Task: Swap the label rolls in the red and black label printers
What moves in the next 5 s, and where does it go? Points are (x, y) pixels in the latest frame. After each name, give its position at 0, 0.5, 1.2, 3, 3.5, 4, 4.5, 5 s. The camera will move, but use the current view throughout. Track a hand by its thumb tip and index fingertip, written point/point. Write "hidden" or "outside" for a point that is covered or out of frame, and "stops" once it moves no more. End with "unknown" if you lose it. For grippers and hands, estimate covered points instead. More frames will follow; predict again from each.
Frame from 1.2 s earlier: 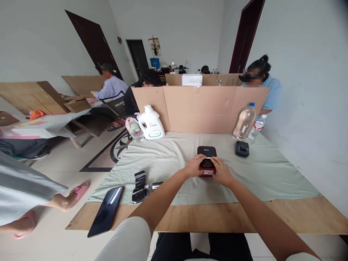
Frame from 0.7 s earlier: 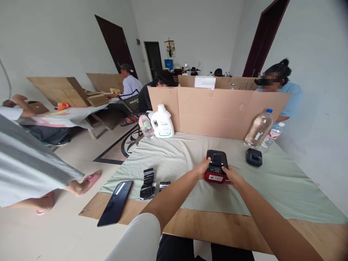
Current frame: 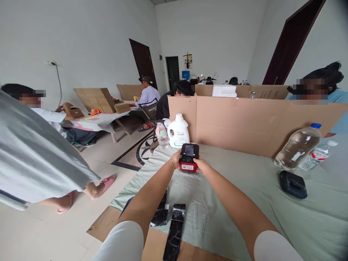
small black label printer: (293, 184) (293, 184) (292, 181) (240, 203) (240, 204) (241, 204) (242, 205) (240, 201)
right hand: (194, 158)/(194, 155) (220, 169)/(224, 162) (285, 184)/(309, 182) (247, 210)/(247, 193) (247, 211)/(247, 194) (247, 208)/(249, 193) (248, 209)/(249, 195) (244, 195)/(240, 192)

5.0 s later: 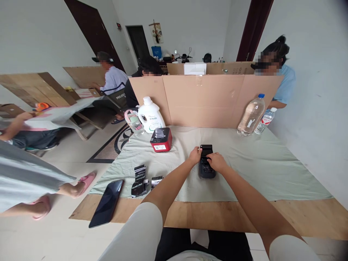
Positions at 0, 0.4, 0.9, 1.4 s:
black marble-pattern label roll: hidden (203, 161) (204, 162) (201, 181)
left hand: (201, 148)/(199, 147) (207, 171)/(201, 162) (207, 174)/(201, 162) (197, 173)/(198, 171)
right hand: (209, 159)/(206, 158) (206, 163)/(205, 161) (208, 162)/(207, 158) (199, 179)/(199, 172)

